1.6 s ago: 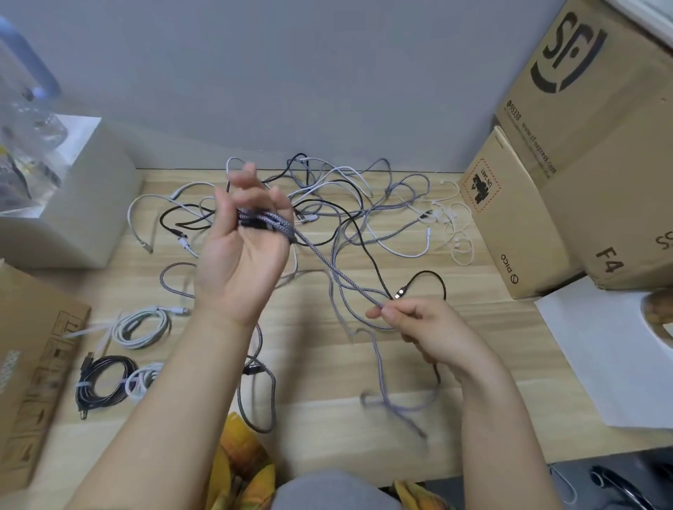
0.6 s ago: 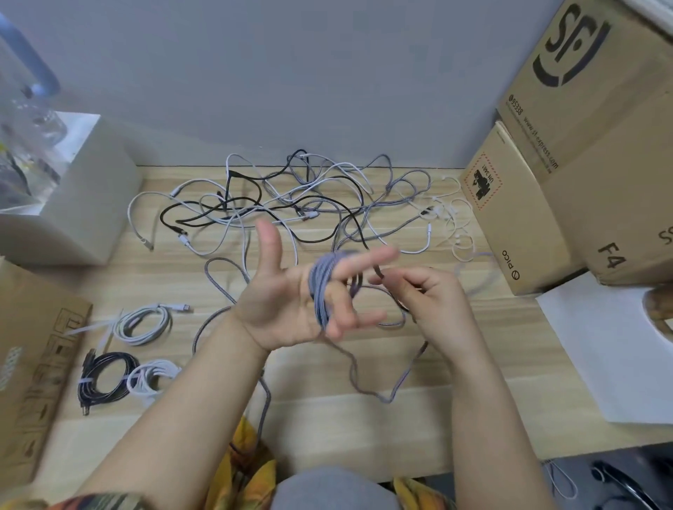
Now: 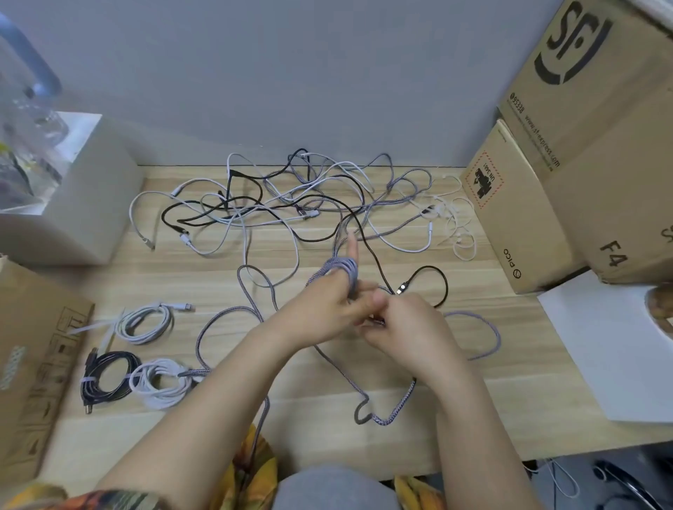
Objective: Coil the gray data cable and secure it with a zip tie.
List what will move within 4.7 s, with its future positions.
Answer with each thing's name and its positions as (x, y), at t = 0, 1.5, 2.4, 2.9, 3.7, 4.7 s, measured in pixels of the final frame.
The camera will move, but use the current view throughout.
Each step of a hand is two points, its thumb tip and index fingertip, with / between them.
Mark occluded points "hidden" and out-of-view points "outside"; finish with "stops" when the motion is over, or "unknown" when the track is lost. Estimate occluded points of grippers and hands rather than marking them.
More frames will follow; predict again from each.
gray braided data cable: (339, 269) (329, 273) (291, 267) (308, 264) (279, 245) (356, 279)
left hand: (389, 294)/(357, 257) (348, 253)/(374, 264) (255, 218)/(272, 210) (265, 211)/(285, 229) (299, 231)/(304, 252) (343, 232)/(385, 242)
right hand: (362, 319)/(354, 317) (354, 291)/(349, 299) (350, 311)/(350, 341) (310, 313)/(316, 332) (427, 294)/(435, 255) (366, 269)/(350, 284)

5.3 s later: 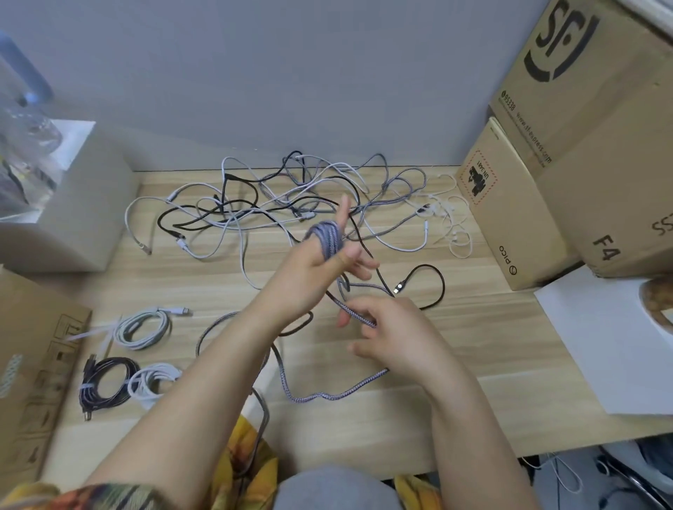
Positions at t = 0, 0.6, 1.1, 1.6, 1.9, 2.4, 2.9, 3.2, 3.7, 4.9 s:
gray braided data cable: (328, 240) (332, 250) (293, 224) (298, 226) (254, 224) (262, 207) (292, 290) (300, 256) (300, 225) (292, 257)
left hand: (361, 243)/(360, 219) (373, 259)/(365, 270) (326, 218)/(346, 232) (331, 218)/(353, 232) (288, 210)/(308, 222) (293, 188)/(283, 209) (325, 307)/(303, 328) (274, 188)/(279, 196) (328, 220)/(330, 198) (325, 265)/(316, 273)
right hand: (351, 342)/(341, 325) (379, 250)/(381, 247) (230, 398)/(240, 389) (254, 359)/(255, 371) (360, 257)/(365, 280) (246, 334)/(280, 244) (421, 239)/(408, 253) (376, 261)/(376, 291) (329, 317)/(354, 337) (342, 306)/(346, 309)

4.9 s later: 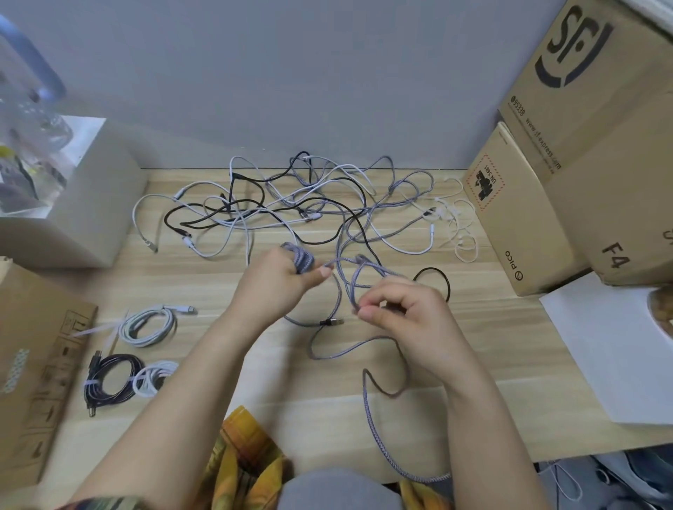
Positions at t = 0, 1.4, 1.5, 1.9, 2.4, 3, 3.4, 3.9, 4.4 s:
gray braided data cable: (301, 259) (299, 243) (299, 245) (316, 241) (318, 245) (304, 246) (303, 259) (298, 271) (298, 268)
left hand: (334, 267)/(323, 274) (242, 184)/(262, 192) (239, 183)/(260, 190) (244, 191)/(264, 192) (247, 194)/(268, 196) (204, 198)/(226, 197) (184, 205)/(207, 203) (208, 217)/(227, 216) (213, 216)/(232, 220)
right hand: (351, 309)/(355, 312) (351, 333)/(358, 359) (352, 337)/(359, 365) (381, 321)/(380, 321) (344, 336)/(342, 334) (400, 280)/(392, 301) unknown

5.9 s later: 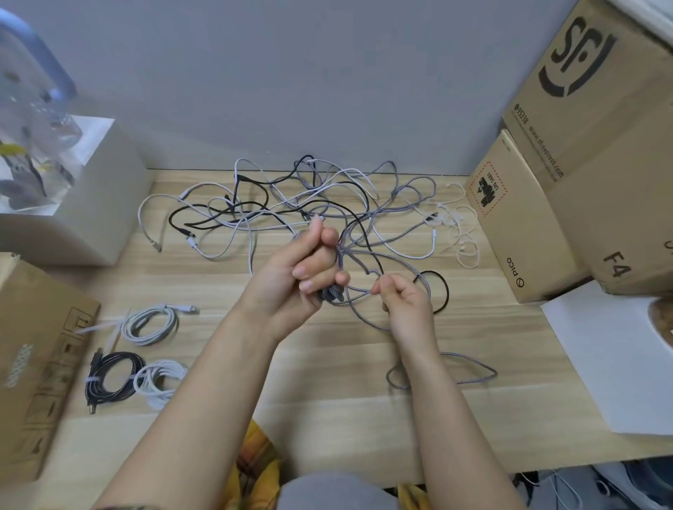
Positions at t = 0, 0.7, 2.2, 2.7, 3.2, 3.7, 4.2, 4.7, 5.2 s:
gray braided data cable: (334, 292) (324, 295) (329, 322) (326, 265) (336, 334) (293, 272) (330, 299) (355, 258) (270, 254)
left hand: (324, 216)/(333, 240) (319, 238)/(353, 299) (335, 258)/(361, 344) (274, 199)/(337, 217) (378, 292)/(355, 359) (327, 280)/(300, 298) (356, 327)/(328, 339) (387, 290)/(378, 314) (294, 256)/(291, 277)
right hand: (382, 277)/(374, 294) (333, 317)/(339, 323) (347, 322)/(372, 338) (361, 312)/(352, 331) (376, 319)/(362, 318) (395, 321)/(391, 311) (362, 295)/(359, 299) (319, 319)/(317, 318) (406, 275)/(401, 308)

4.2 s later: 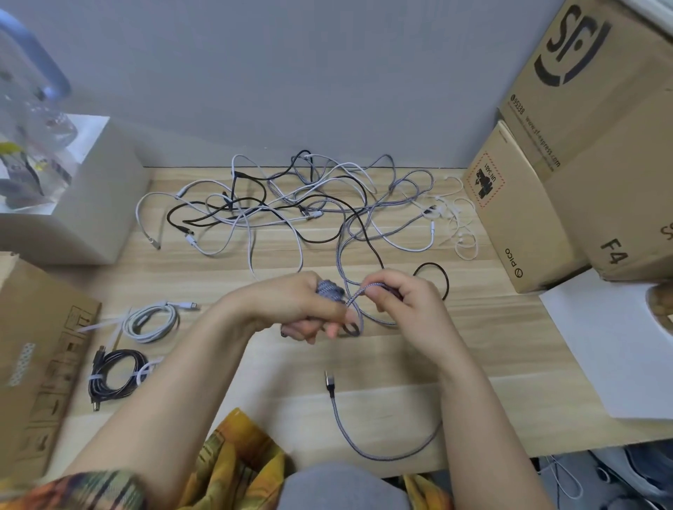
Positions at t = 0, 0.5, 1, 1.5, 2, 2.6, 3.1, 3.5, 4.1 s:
gray braided data cable: (330, 291) (354, 250) (270, 248) (330, 271) (308, 228) (289, 254) (296, 238) (322, 282) (323, 235)
left hand: (357, 318)/(329, 331) (387, 280)/(379, 304) (294, 250)/(291, 271) (358, 296)/(331, 315) (296, 219)/(300, 238) (261, 243)/(259, 261) (296, 226)/(282, 264) (341, 251)/(326, 297) (326, 203)/(339, 194)
right hand: (362, 287)/(359, 291) (320, 311)/(318, 310) (406, 264)/(401, 298) (359, 286)/(354, 290) (336, 334)/(331, 347) (427, 269)/(414, 308) (420, 267)/(415, 252) (352, 247)/(343, 258) (324, 295)/(315, 310)

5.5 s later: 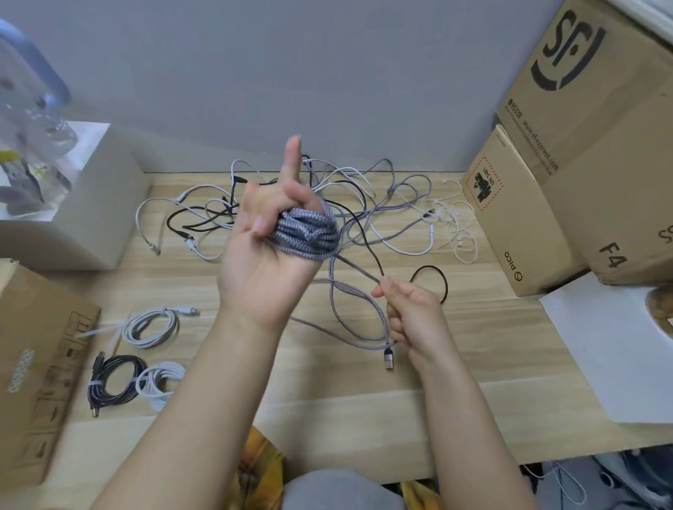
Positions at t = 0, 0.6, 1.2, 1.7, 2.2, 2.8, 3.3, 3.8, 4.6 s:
gray braided data cable: (306, 233) (374, 360) (315, 267) (336, 293) (328, 306) (314, 291) (330, 335) (312, 305) (328, 355)
right hand: (382, 277)/(374, 295) (441, 248)/(426, 260) (381, 265)/(373, 283) (337, 305)/(355, 324) (360, 293)/(350, 308) (330, 315)/(326, 321) (327, 345)/(343, 342) (364, 284)/(361, 295) (328, 336)/(351, 325)

